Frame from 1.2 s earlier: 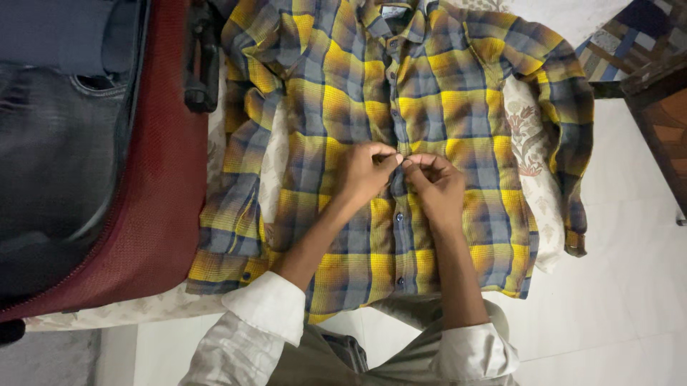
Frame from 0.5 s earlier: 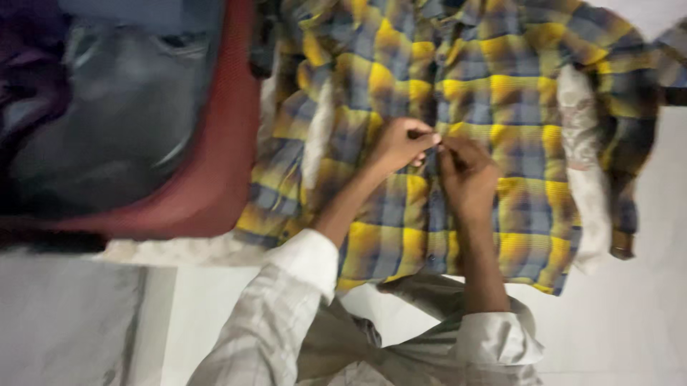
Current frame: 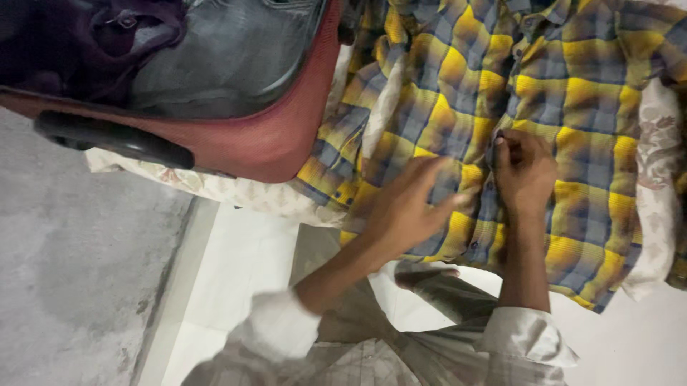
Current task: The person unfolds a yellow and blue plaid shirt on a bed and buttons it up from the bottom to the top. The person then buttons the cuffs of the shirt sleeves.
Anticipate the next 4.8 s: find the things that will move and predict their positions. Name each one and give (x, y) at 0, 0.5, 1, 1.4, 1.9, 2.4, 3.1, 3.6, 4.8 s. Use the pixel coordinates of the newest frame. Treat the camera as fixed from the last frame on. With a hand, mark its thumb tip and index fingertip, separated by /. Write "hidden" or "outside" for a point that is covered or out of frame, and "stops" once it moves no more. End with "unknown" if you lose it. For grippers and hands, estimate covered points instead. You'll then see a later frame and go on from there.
yellow and blue plaid shirt: (505, 129) (491, 141) (503, 156) (502, 163) (489, 180) (487, 180) (490, 184) stops
left hand: (458, 198)/(446, 156) (315, 203)/(290, 190) (339, 180)/(342, 178) (375, 250)/(379, 252) (377, 244)/(367, 229) (382, 241)/(369, 230) (353, 230)/(345, 219) (367, 242)/(371, 231) (363, 245)/(374, 234)
right hand: (503, 142)/(509, 136) (459, 191)/(487, 170) (404, 236)/(412, 210) (405, 232)/(398, 236) (371, 243)/(374, 235) (365, 256)/(371, 254) (395, 242)/(382, 233) (381, 251)/(383, 237) (377, 251)/(383, 241)

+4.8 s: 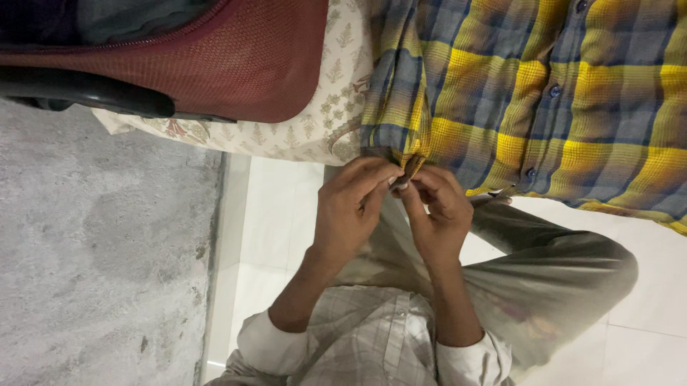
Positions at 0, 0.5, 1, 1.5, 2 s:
yellow and blue plaid shirt: (547, 84) (549, 85) (550, 83) (548, 80) (565, 64)
left hand: (387, 179)/(397, 165) (385, 180)/(385, 161) (382, 179)/(381, 163) (379, 178)/(377, 160) (379, 180)/(374, 162)
right hand: (405, 184)/(410, 172) (395, 186)/(402, 175) (394, 176)/(407, 174) (393, 178)/(400, 170) (428, 180)/(433, 169)

